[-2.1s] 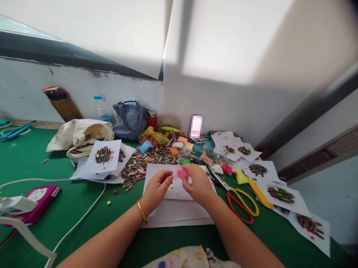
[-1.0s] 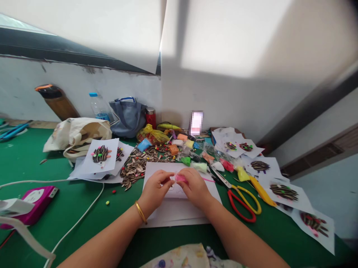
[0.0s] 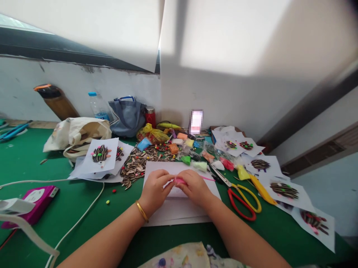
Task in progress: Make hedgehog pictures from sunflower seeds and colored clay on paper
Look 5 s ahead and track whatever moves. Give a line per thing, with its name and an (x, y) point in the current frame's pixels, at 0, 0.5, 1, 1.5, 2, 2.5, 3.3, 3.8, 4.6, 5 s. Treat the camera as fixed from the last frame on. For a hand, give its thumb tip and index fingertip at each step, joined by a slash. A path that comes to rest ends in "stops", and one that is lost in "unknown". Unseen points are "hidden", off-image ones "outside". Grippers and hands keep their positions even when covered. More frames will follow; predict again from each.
bag of pink clay: (180, 182) (181, 181) (180, 179) (180, 180) (180, 180) (180, 179) (181, 178) (184, 175) (202, 165) (210, 161)
left hand: (175, 181)/(176, 179) (174, 180)/(175, 180) (175, 180)/(174, 180) (175, 180)/(174, 182) (173, 180)/(173, 181) (174, 179)/(173, 181) (170, 175)/(171, 177) stops
right hand: (176, 183)/(176, 180) (177, 182)/(177, 181) (177, 182)/(177, 180) (177, 183)/(177, 180) (177, 183)/(178, 179) (177, 183)/(177, 179) (178, 182)/(177, 178) (182, 177)/(181, 171) (195, 166)/(192, 159) (186, 181)/(179, 170)

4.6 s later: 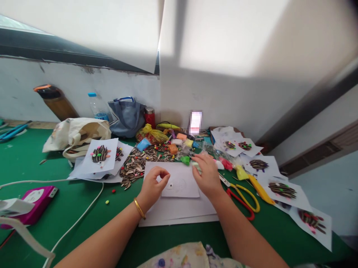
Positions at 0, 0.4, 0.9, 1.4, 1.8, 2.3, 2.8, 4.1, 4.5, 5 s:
bag of pink clay: (201, 165) (209, 161) stops
right hand: (194, 167)/(191, 159) (184, 181)/(178, 171) (188, 182)/(177, 170) (188, 185)/(176, 171) (188, 182)/(177, 169) (187, 182)/(176, 170) (186, 183)/(175, 171) stops

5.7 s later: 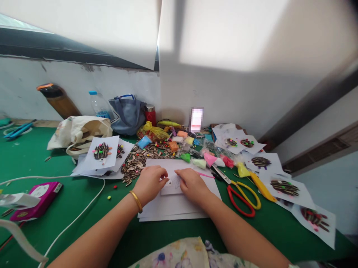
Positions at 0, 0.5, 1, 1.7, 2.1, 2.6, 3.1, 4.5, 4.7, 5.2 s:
bag of pink clay: (210, 158) (210, 158) (210, 158) (210, 158) (210, 158) (210, 158) (217, 152) hidden (214, 151) (214, 151)
bag of black clay: (196, 153) (196, 153) (196, 153) (196, 153) (196, 153) (196, 153) (196, 153) hidden (184, 156) (180, 173)
left hand: (167, 178)/(167, 179) (165, 183)/(167, 183) (159, 186)/(167, 187) (159, 188)/(168, 188) (165, 190)/(168, 175) (166, 191)/(172, 175) (170, 189)/(175, 172) (169, 174)/(170, 167) (171, 173)/(172, 167) (174, 176)/(174, 170)
right hand: (183, 181)/(175, 172) (182, 181)/(175, 172) (182, 181)/(174, 173) (186, 182)/(176, 172) (186, 179)/(178, 171) (196, 166)/(193, 159) (219, 155)/(218, 147) (200, 151)/(199, 150) (192, 160)/(188, 154) (181, 176)/(176, 170)

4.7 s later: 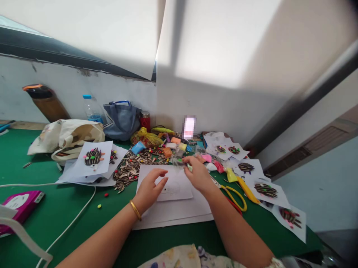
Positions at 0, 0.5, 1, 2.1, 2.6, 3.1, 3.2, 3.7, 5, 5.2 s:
bag of black clay: (179, 162) (175, 178) (174, 179) (170, 183) (171, 181) (170, 185) (171, 185) (174, 182) stops
left hand: (167, 178)/(167, 173) (170, 181)/(169, 176) (165, 177)/(162, 178) (168, 184)/(169, 181) (168, 181)/(167, 181) (171, 185)/(168, 189) (170, 184)/(168, 188) (169, 183)/(168, 180) (168, 184)/(169, 181) (165, 178)/(165, 174)
right hand: (186, 166)/(183, 160) (176, 181)/(171, 175) (174, 183)/(170, 177) (172, 182)/(172, 189) (174, 181)/(171, 184) (171, 186)/(172, 189) (171, 185)/(172, 189) (169, 186)/(169, 179) (171, 184)/(171, 186) (171, 184)/(171, 184)

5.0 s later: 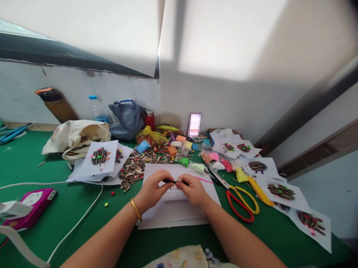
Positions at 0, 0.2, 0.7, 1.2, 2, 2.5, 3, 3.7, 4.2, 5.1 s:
lump of black clay: (168, 181) (165, 175) (172, 183) (164, 175) (164, 174) (164, 174) (162, 173) (166, 179) (166, 177) (166, 174)
left hand: (173, 183)/(173, 181) (169, 178)/(170, 174) (174, 185)/(178, 180) (168, 177)/(171, 172) (176, 185)/(181, 185) (169, 175)/(168, 170) (163, 168)/(165, 172) (171, 178)/(173, 176) (162, 172)/(166, 168) (169, 176)/(172, 169)
right hand: (176, 183)/(176, 186) (176, 184)/(176, 184) (175, 183)/(176, 186) (177, 180)/(178, 185) (178, 177)/(175, 181) (177, 178)/(178, 181) (178, 177)/(176, 181) (177, 179)/(177, 182) (179, 177)/(177, 180) (187, 171)/(182, 169)

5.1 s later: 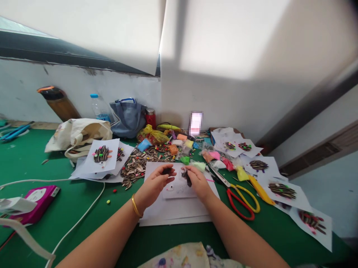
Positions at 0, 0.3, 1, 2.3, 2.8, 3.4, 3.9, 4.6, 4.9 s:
bag of black clay: (186, 177) (196, 151) (197, 154) stops
right hand: (188, 169)/(183, 167) (199, 157)/(197, 149) (219, 167)/(211, 158) (199, 169)/(197, 163) (199, 169)/(197, 163) (198, 169)/(197, 161) (199, 169)/(197, 162) (207, 163)/(206, 158) (206, 164)/(204, 160)

